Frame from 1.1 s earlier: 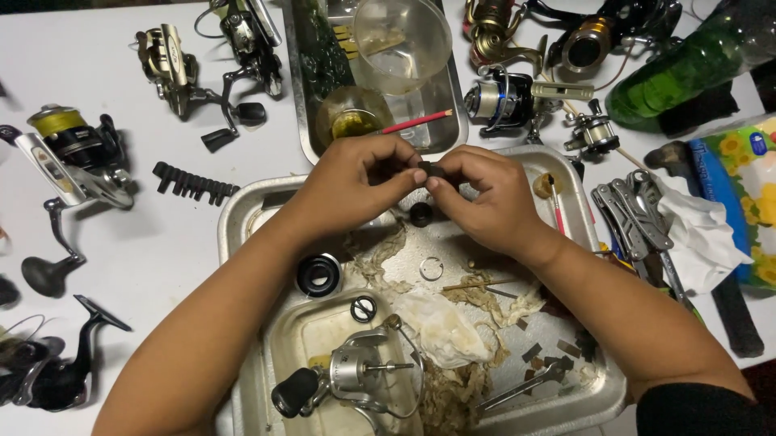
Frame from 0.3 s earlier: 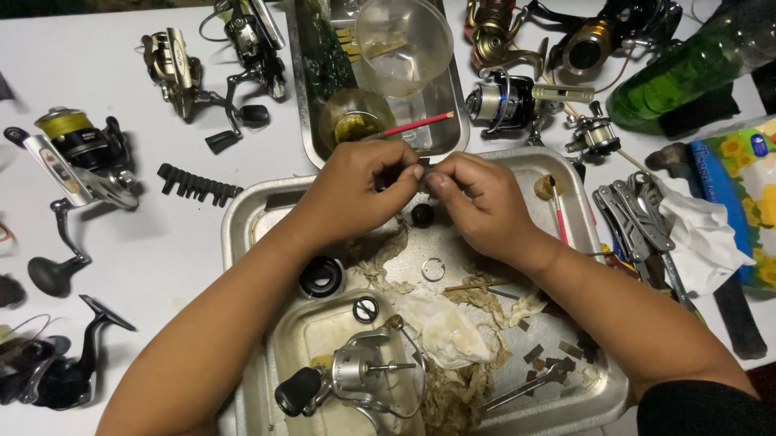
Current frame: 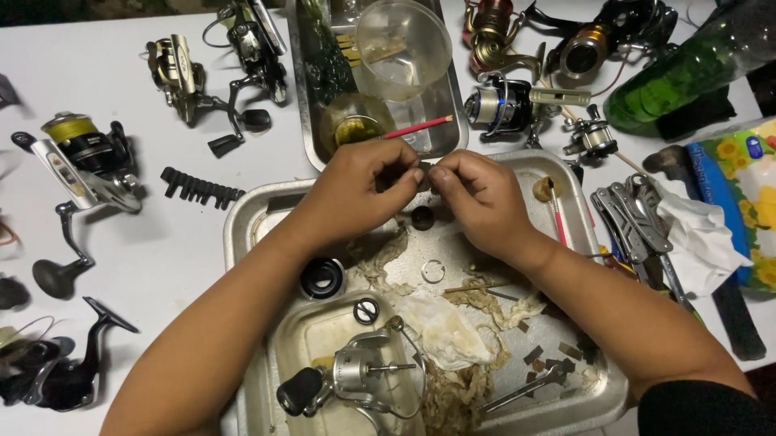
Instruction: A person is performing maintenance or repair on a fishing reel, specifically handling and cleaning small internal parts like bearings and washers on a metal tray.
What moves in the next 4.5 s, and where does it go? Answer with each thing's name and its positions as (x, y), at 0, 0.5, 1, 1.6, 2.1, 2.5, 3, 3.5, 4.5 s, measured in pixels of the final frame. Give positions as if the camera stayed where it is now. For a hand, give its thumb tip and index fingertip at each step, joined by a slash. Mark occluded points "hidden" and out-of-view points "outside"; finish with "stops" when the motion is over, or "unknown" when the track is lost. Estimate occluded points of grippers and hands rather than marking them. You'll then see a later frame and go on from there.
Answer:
right hand: (439, 166)/(434, 186) (440, 165)/(440, 157) (429, 177)/(429, 158) (434, 175)/(427, 154) (429, 177)/(424, 157) (429, 176)/(424, 155) (433, 173)/(425, 158) (429, 177)/(424, 154) (428, 176)/(422, 163)

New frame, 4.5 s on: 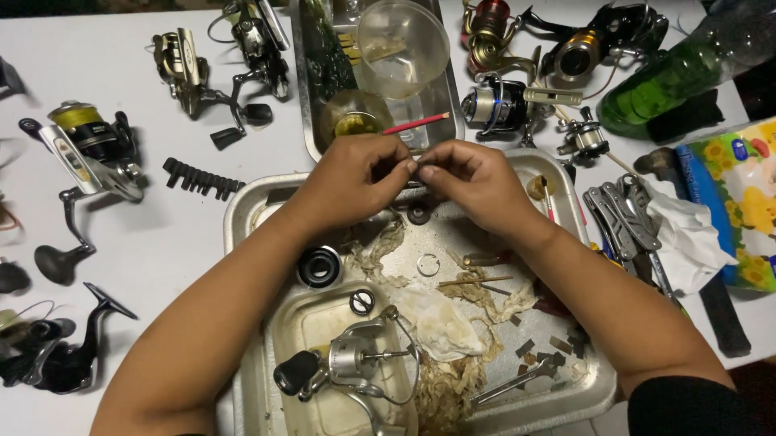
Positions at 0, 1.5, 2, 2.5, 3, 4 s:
left hand: (409, 165)/(406, 171) (413, 170)/(411, 183) stops

